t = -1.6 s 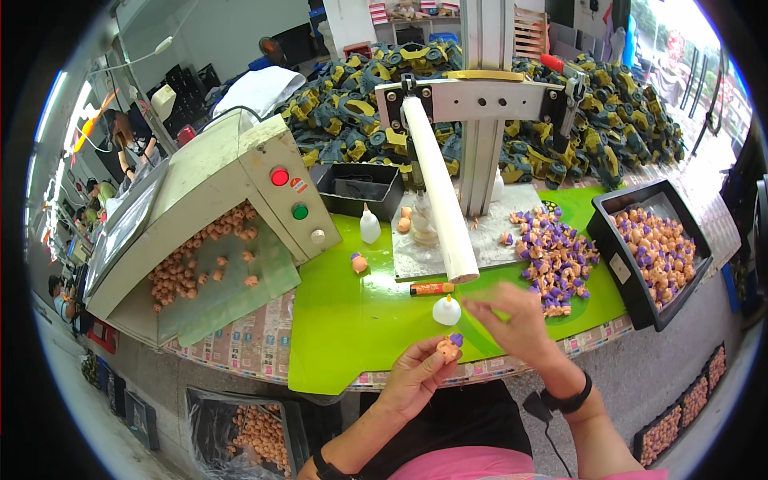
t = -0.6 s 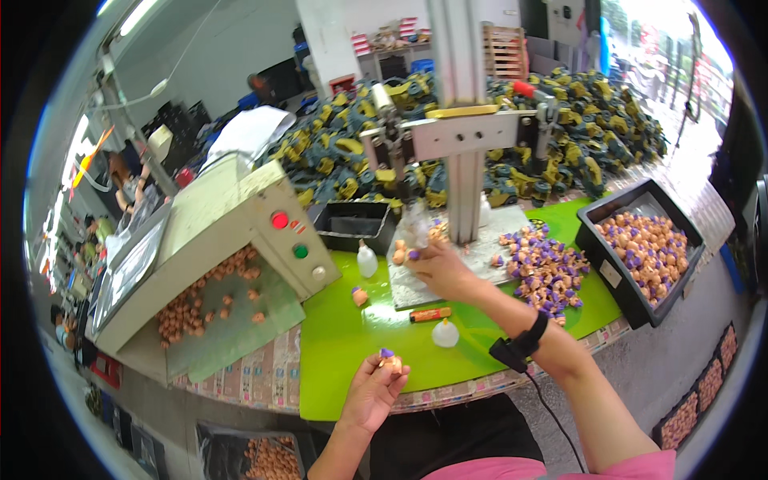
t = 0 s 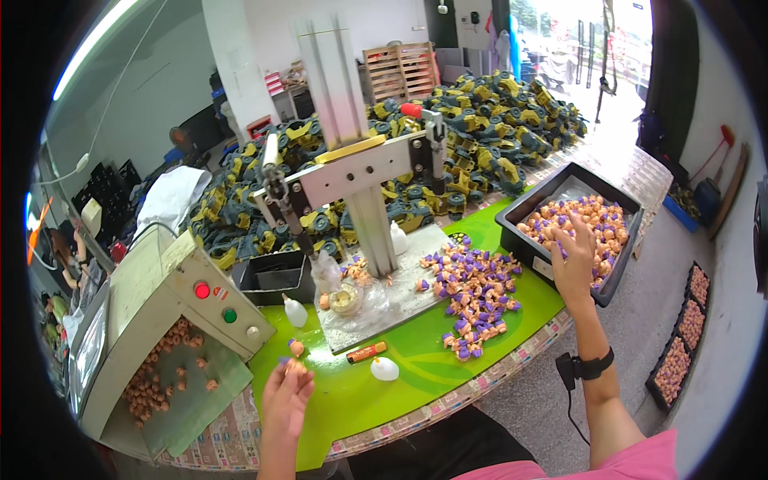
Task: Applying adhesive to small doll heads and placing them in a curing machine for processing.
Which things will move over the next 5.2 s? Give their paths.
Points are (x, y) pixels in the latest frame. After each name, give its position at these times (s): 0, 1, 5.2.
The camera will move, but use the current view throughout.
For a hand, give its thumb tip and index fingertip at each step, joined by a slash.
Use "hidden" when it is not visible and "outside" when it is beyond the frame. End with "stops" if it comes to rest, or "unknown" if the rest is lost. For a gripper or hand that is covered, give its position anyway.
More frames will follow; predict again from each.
small doll with purple body: (292, 366) (344, 297) hidden
left hand: (293, 370)/(292, 361) (354, 299)/(341, 292) (164, 402)/(160, 404)
right hand: (560, 242)/(559, 229) (275, 193)/(278, 132) unknown

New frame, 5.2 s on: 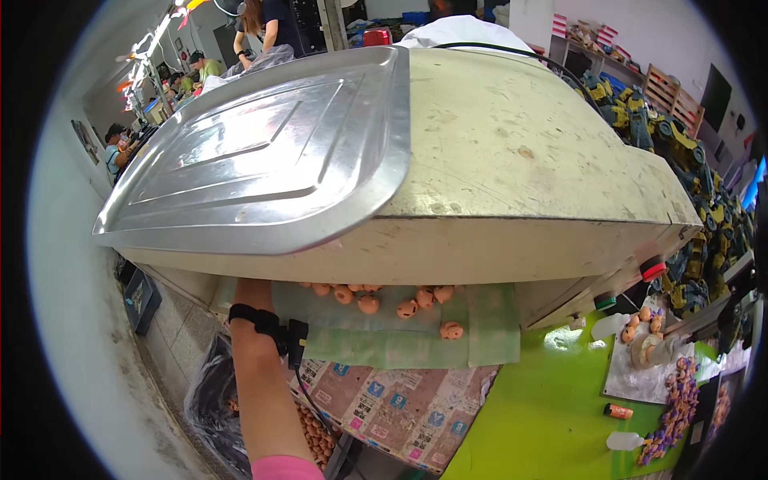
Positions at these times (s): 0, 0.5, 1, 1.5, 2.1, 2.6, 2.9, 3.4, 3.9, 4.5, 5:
bunch of peach doll heads: (354, 294) (348, 274) (403, 270) (394, 311) (445, 328) (500, 358) (487, 364) (536, 398) (593, 449) stops
left hand: (272, 232)/(264, 228) (331, 206)/(315, 201) (381, 204)/(364, 198) (417, 347)/(388, 291) (484, 361)/(480, 323) (517, 390)/(529, 358) (497, 314)/(489, 277) (522, 364)/(519, 342) (414, 269)/(391, 246) (501, 342)/(497, 327) (514, 365)/(513, 348)

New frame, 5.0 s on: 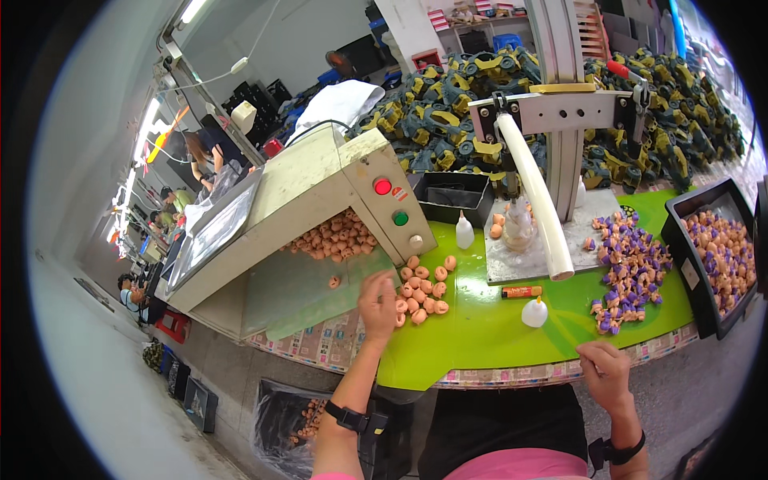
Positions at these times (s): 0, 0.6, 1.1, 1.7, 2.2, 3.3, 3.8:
glue bottle with yellow nozzle: (535, 312) (535, 312) (535, 312) (545, 325) (577, 365) (564, 366) (569, 370)
peach doll head: (335, 282) (335, 282) (337, 284) (502, 354) (511, 353) (515, 349) (516, 349)
bunch of peach doll heads: (419, 298) (437, 297) stops
left hand: (391, 284)/(392, 276) (424, 303)/(411, 282) (348, 290)/(348, 281) (493, 362)/(500, 346) (504, 360)/(510, 345) (511, 361)/(516, 346) (511, 361)/(513, 346)
right hand: (587, 357)/(585, 349) (576, 362)/(573, 354) (567, 352)/(567, 339) (537, 341)/(545, 312) (558, 379)/(579, 356) (548, 379)/(567, 357) (553, 382)/(572, 360)

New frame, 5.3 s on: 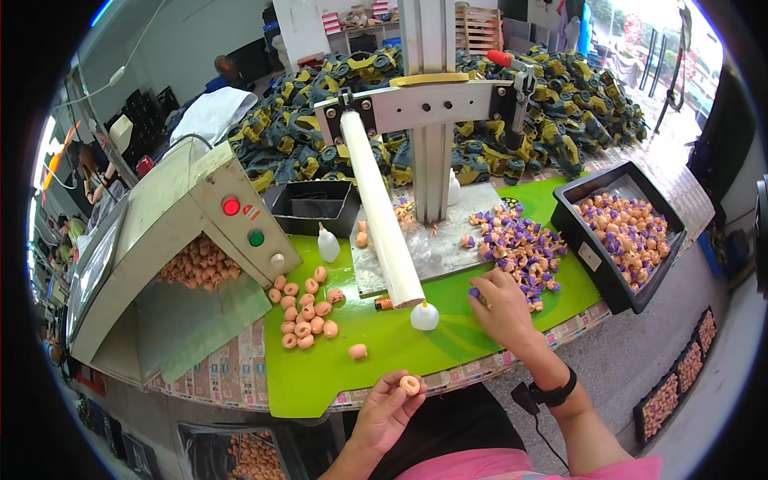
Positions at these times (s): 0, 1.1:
peach doll head: (409, 385) (430, 390)
purple doll body: (478, 294) (440, 383)
left hand: (400, 391)/(404, 374) (423, 399)/(428, 379)
right hand: (474, 301)/(475, 289) (448, 393)/(443, 383)

